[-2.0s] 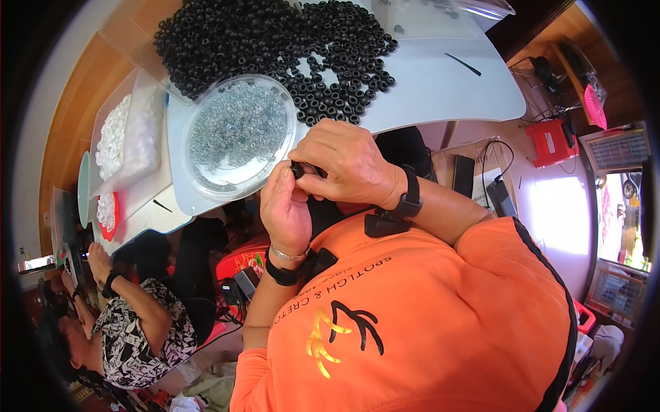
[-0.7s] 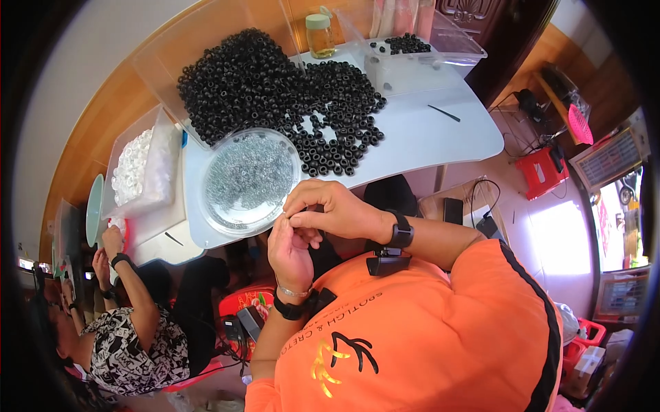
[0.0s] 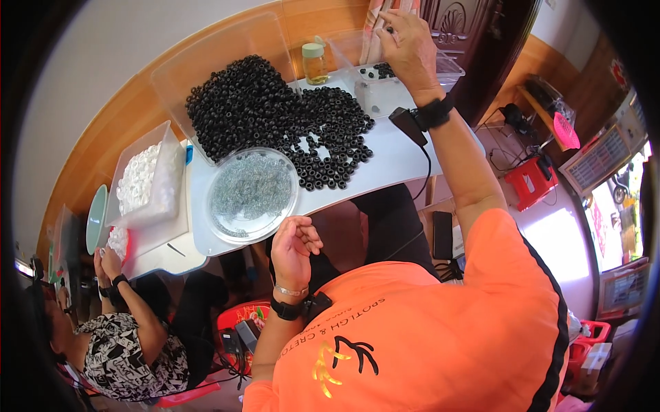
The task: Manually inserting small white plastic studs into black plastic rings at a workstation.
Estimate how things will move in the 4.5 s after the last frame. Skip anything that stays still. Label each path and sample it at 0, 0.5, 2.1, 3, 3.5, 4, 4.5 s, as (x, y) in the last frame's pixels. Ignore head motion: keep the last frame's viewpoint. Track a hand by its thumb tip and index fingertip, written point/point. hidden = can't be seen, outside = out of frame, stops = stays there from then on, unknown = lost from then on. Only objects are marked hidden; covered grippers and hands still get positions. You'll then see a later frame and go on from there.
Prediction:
black plastic ring: hidden hidden (288, 218) (243, 246) (243, 217) (252, 204) (265, 209)
small metal spring: hidden hidden hidden hidden (257, 186) (258, 199) (261, 205)
left hand: (288, 221)/(307, 221) (287, 224)/(303, 225) (278, 217)/(293, 214) (236, 247)/(249, 247) (235, 218)/(248, 218) (246, 206)/(258, 202) (260, 209)/(271, 204)
right hand: (379, 34)/(376, 25) (314, 145)/(307, 143) (295, 215)/(286, 207) (272, 216)/(271, 216) (261, 185)/(259, 182) (264, 198)/(261, 201) (272, 198)/(268, 195)

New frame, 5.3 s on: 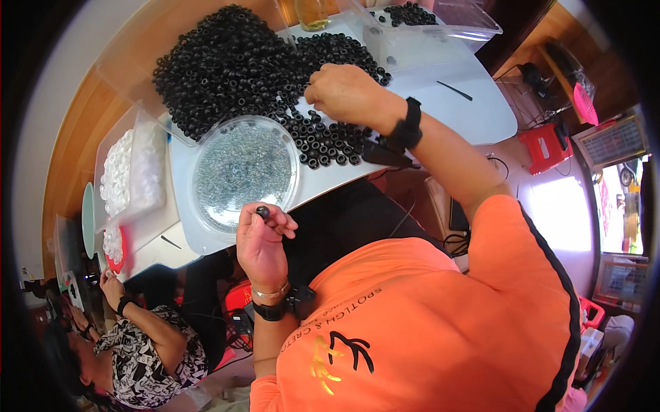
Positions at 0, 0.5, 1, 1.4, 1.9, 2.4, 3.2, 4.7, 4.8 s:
black plastic ring: (262, 212) (266, 211) (274, 208) (288, 190) (285, 200) (287, 202) (291, 199) (302, 200) (302, 200)
small metal spring: (262, 210) (266, 209) (274, 206) (287, 188) (282, 199) hidden hidden hidden hidden
left hand: (252, 214)/(269, 211) (256, 216)/(273, 211) (262, 211)/(280, 206) (277, 193)/(297, 190) (270, 204)/(292, 201) (273, 205)/(292, 199) (279, 204)/(296, 186) (285, 200)/(313, 193) (284, 199)/(313, 192)
right hand: (320, 105)/(317, 102) (324, 98)/(324, 98) (310, 88)/(311, 90) (296, 174)/(294, 173) (294, 178)/(284, 178) (293, 186)/(282, 190) (304, 202)/(285, 188) (309, 204)/(296, 193) (308, 204)/(296, 192)

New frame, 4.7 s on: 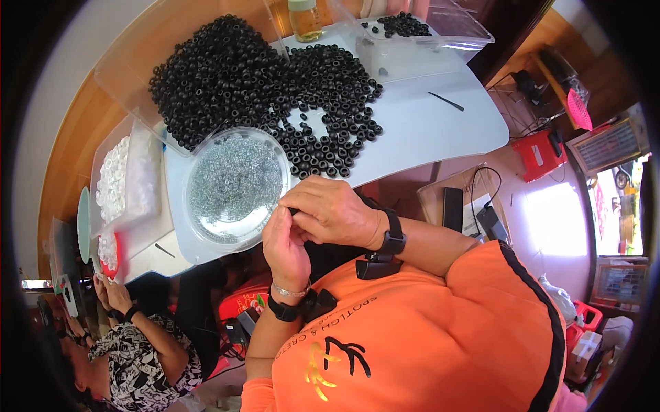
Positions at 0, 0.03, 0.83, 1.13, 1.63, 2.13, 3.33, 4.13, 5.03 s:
black plastic ring: hidden hidden hidden hidden (297, 192) (280, 213) (241, 248) (241, 228) (254, 242)
small metal spring: hidden hidden hidden hidden hidden hidden hidden (245, 213) (252, 240)
left hand: (276, 210)/(304, 203) (275, 210)/(304, 203) (281, 212)/(305, 212) (282, 215)/(304, 214) (284, 200)/(299, 190) (266, 215)/(282, 197) (233, 251)/(247, 248) (235, 231)/(247, 225) (250, 243)/(259, 238)
right hand: (299, 215)/(287, 203) (299, 215)/(287, 203) (324, 111)/(314, 102) (316, 127)/(307, 123) (305, 198)/(292, 183) (286, 221)/(266, 210) (241, 198)/(242, 193) (250, 207)/(245, 210) (268, 175)/(271, 174)

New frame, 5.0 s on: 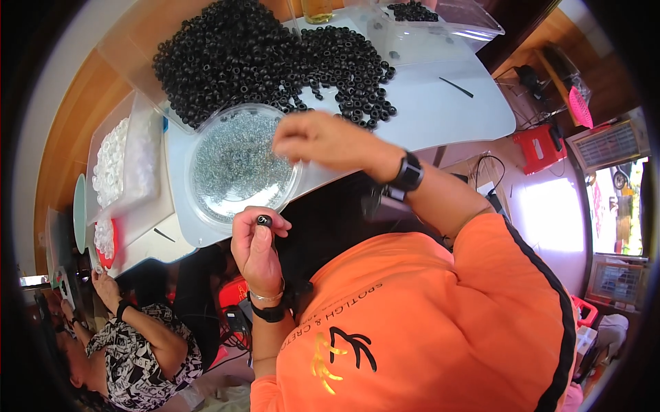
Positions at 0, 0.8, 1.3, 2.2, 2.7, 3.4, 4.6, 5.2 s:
black plastic ring: (264, 220) (283, 210) (286, 206) (289, 200) (294, 205) (298, 194) outside hidden
black plastic insert: hidden (313, 104) (296, 191) (288, 179) (292, 197) (297, 186) hidden hidden
small metal spring: (263, 218) (283, 208) (284, 204) (288, 198) hidden hidden hidden hidden
left hand: (260, 222)/(269, 216) (278, 212)/(289, 208) (281, 210)/(296, 200) (287, 206)/(292, 193) (290, 207)/(296, 199) (287, 198)/(307, 190) (308, 199)/(325, 196) (310, 206)/(325, 203)
right hand: (281, 150)/(283, 150) (323, 106)/(314, 102) (306, 193)/(293, 187) (300, 177)/(292, 175) (303, 195)/(298, 191) (307, 200)/(296, 178) (393, 11)/outside (341, 98)/(335, 96)

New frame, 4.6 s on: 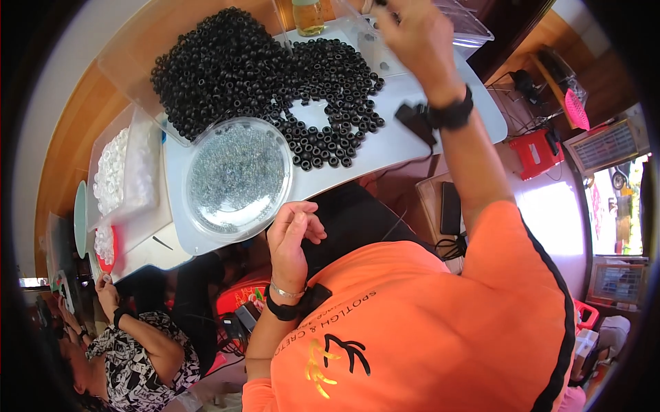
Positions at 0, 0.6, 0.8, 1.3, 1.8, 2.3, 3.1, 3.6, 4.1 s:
black plastic ring: hidden hidden hidden (310, 108) (287, 205) (259, 243) (255, 244) (261, 229) (239, 199)
left hand: (296, 211)/(313, 208) (298, 217)/(313, 214) (299, 214)/(315, 215) (288, 206)/(303, 202) (278, 209)/(291, 194) (254, 246)/(265, 241) (249, 246)/(259, 242) (254, 232)/(265, 228) (231, 203)/(243, 196)
right hand: (375, 23)/outside (330, 111)/(324, 109) (333, 108)/(325, 104) (318, 114)/(299, 102) (296, 208)/(269, 197) (266, 217)/(256, 211) (246, 184)/(246, 180) (238, 168)/(244, 169) (235, 180)/(235, 188)

